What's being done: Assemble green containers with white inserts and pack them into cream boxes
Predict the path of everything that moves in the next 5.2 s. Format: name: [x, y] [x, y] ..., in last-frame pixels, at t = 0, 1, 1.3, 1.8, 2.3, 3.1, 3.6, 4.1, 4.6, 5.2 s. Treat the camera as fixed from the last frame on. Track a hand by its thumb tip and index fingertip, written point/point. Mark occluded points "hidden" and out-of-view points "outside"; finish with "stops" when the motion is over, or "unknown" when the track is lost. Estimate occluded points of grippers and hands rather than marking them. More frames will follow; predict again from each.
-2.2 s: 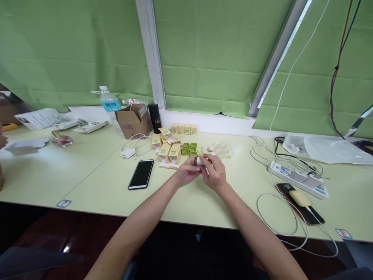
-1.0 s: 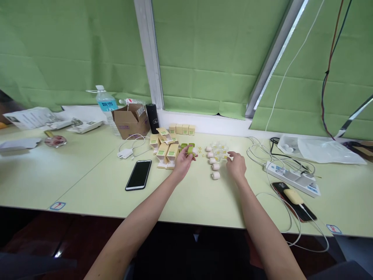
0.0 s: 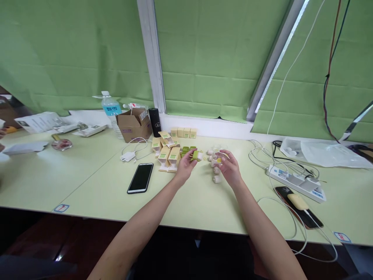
green square container: [195, 156] [206, 161] [205, 162] [204, 164] [195, 175] [196, 178] stops
clear plastic lid: [219, 160] [210, 165] [207, 166] [204, 169] hidden hidden hidden hidden hidden hidden
cream box with green label: [165, 136] [165, 136] [165, 136] [165, 136] [165, 136] [176, 126] [211, 146] [208, 156] [202, 158] [204, 156]
left hand: [199, 160]/[197, 150] [204, 166]/[205, 156] [202, 162]/[202, 155] [199, 160]/[199, 156] [174, 150]/[175, 143] [178, 145]/[173, 133] [202, 168]/[202, 151] [196, 161]/[195, 153] [196, 162]/[200, 158] [199, 166]/[201, 157]
right hand: [222, 158]/[221, 153] [211, 161]/[210, 158] [210, 162]/[209, 158] [206, 167]/[205, 158] [197, 180]/[195, 172] [206, 166]/[207, 157] [208, 161]/[210, 149] [209, 164]/[210, 159] [207, 171]/[203, 158] [204, 167]/[204, 154]

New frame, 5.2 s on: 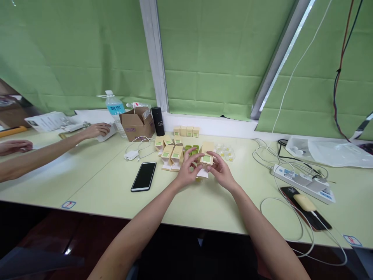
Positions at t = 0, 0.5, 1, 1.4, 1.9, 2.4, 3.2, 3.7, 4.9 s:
cream box with green label: [207, 155] [210, 153] [204, 158] [204, 158] [207, 156] [207, 156] [205, 158] [204, 157] [196, 154]
left hand: [202, 165]/[204, 156] [205, 172]/[205, 152] [202, 165]/[200, 155] [200, 163]/[200, 156] [203, 166]/[202, 157] [203, 165]/[201, 158] [204, 167]/[205, 157] [204, 166]/[204, 159] [197, 159]/[187, 145]

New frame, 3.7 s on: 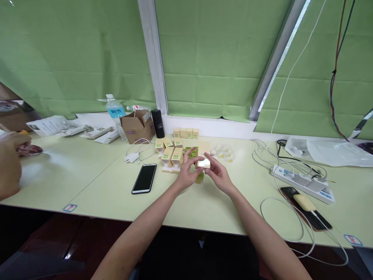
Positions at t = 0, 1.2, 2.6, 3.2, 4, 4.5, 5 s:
green square container: [200, 178] [200, 178] [211, 167] [212, 164] [197, 162] [202, 164] [204, 166]
cream box with green label: [204, 159] [196, 156] [196, 169] [199, 168] [200, 176] [195, 181] [199, 176]
left hand: [204, 168]/[204, 161] [197, 160]/[187, 146] [190, 164]/[189, 158] [199, 166]/[199, 163] [197, 171]/[198, 169] [197, 164]/[195, 169] [197, 168]/[202, 161]
right hand: [205, 169]/[205, 153] [202, 171]/[206, 155] [214, 162]/[214, 166] [217, 160]/[217, 163] [203, 159]/[203, 161] [207, 160]/[208, 162] [208, 164]/[206, 166]

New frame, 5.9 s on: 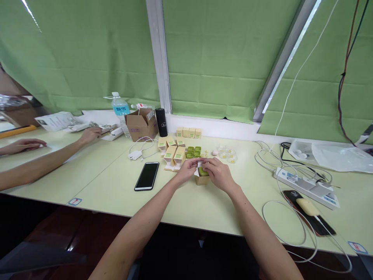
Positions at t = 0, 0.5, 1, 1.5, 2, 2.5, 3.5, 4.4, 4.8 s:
cream box with green label: [202, 178] [202, 178] [202, 176] [202, 177] [202, 178] [202, 177] [202, 175] [208, 137] [205, 134]
left hand: [195, 170]/[205, 160] [197, 169]/[205, 160] [202, 169]/[201, 169] [200, 169]/[201, 168] [200, 172]/[198, 174] [198, 176]/[197, 178] [205, 179]/[202, 161] [207, 139]/[207, 136] [210, 147]/[211, 142]
right hand: [207, 167]/[203, 170] [205, 167]/[202, 169] [206, 168]/[210, 161] [206, 172]/[206, 167] [208, 172]/[208, 173] [210, 175]/[208, 178] [224, 161]/[223, 165] [228, 168]/[223, 168] [226, 170]/[220, 168]

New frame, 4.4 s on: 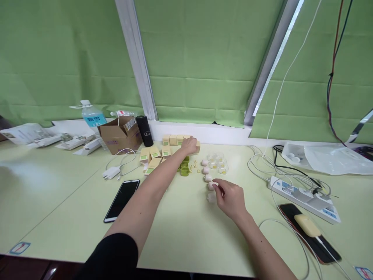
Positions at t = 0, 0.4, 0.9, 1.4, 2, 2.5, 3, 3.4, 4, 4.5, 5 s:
green square container: [175, 171] [175, 171] [175, 171] [175, 171] [175, 171] [175, 171] [174, 169] [173, 167] [173, 165] [170, 163] [171, 166]
left hand: [196, 148]/[196, 144] [201, 155]/[201, 149] [199, 151]/[198, 148] [197, 151]/[197, 148] [183, 186]/[188, 184] [186, 196]/[192, 195] [182, 180]/[185, 175] [182, 177]/[187, 173] [178, 168]/[171, 158] [173, 168]/[172, 158] [174, 170]/[174, 158]
right hand: [218, 185]/[213, 185] [215, 190]/[209, 186] [214, 189]/[209, 187] [218, 185]/[214, 183] [226, 181]/[222, 179] [225, 183]/[221, 183] [225, 182]/[221, 180] [225, 182]/[222, 181] [226, 182]/[222, 180] [218, 178]/[214, 179] [201, 171]/[198, 171]

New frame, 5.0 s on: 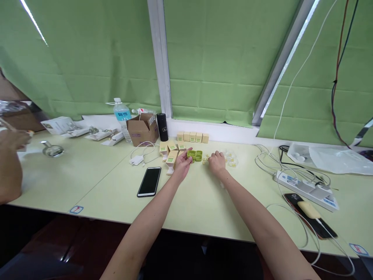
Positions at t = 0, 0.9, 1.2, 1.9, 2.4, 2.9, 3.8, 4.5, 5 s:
green square container: [191, 155] [205, 161] [209, 165] stops
small pale yellow piece: [208, 159] [217, 162] [216, 164] [214, 168] hidden hidden hidden hidden hidden
left hand: [193, 158]/[192, 149] [204, 160]/[206, 155] [207, 165]/[210, 161] [209, 169]/[212, 163] [212, 172]/[213, 165] [209, 170]/[211, 162] [209, 170]/[209, 162] stops
right hand: [212, 163]/[209, 163] [219, 164]/[219, 163] [217, 165]/[217, 163] [216, 168]/[213, 168] [215, 169]/[212, 170] [217, 171]/[212, 169] [215, 173]/[208, 169] stops

